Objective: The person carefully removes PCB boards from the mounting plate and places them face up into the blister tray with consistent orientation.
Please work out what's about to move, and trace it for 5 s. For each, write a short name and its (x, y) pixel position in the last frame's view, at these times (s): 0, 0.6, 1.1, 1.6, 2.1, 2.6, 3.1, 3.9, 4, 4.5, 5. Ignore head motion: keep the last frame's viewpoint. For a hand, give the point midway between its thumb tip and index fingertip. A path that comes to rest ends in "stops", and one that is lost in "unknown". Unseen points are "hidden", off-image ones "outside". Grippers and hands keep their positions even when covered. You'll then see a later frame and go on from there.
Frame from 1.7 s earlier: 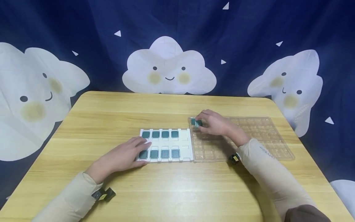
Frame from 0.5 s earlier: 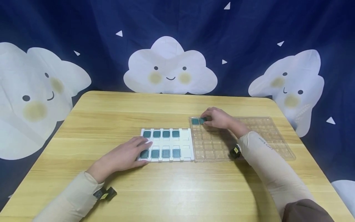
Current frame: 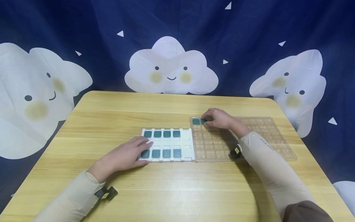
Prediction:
small green square PCB: (176, 134) (176, 134) (176, 134) (176, 134) (176, 134) (177, 133) (177, 132) (181, 128) (183, 128) (189, 127) (196, 127)
right hand: (202, 121) (199, 121) (189, 125) (179, 128) (174, 133) (174, 134) (174, 133) (178, 129) (179, 129) (186, 128) (193, 128)

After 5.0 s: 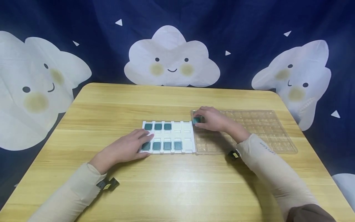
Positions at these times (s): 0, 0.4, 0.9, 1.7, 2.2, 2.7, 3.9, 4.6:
right hand: (194, 122) (197, 124) (197, 124) (196, 122) (192, 121) (186, 124) (175, 146) (175, 148)

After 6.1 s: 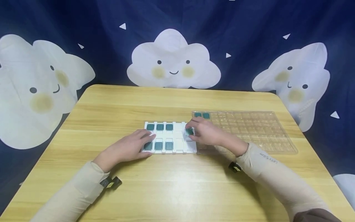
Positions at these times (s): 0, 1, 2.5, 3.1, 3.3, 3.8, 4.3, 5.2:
small green square PCB: (190, 131) (206, 119) (208, 122) stops
right hand: (186, 133) (204, 119) (206, 122) (198, 121) (193, 121) (180, 122) (171, 125) (166, 128)

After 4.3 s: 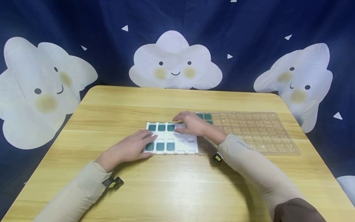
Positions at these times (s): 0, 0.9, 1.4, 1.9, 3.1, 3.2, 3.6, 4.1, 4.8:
small green square PCB: (171, 128) (171, 128) (173, 126) (183, 122) (202, 127) (202, 128) stops
right hand: (172, 126) (168, 129) (170, 127) (180, 122) (200, 128) (200, 129) (200, 130) (199, 129) (179, 137)

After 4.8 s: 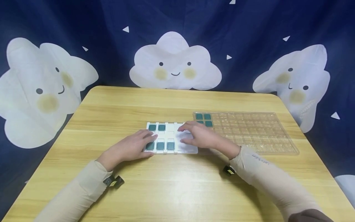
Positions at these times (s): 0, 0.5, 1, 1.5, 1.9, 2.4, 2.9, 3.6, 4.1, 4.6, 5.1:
small green square PCB: (171, 146) (171, 146) (171, 146) (171, 145) (171, 145) (175, 141) (180, 138) (191, 135) (201, 131) (207, 129) (211, 129)
right hand: (179, 136) (169, 144) (167, 148) (167, 148) (167, 147) (171, 142) (177, 139) (188, 136) (197, 132) (204, 130) (209, 129)

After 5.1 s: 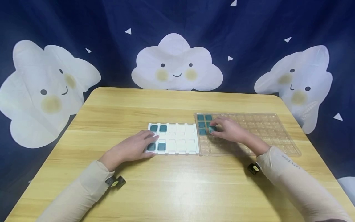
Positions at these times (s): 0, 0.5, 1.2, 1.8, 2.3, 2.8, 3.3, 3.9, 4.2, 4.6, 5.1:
right hand: (210, 130) (209, 131) (209, 131) (206, 126) (190, 125) (176, 127) (167, 128) (160, 127) stops

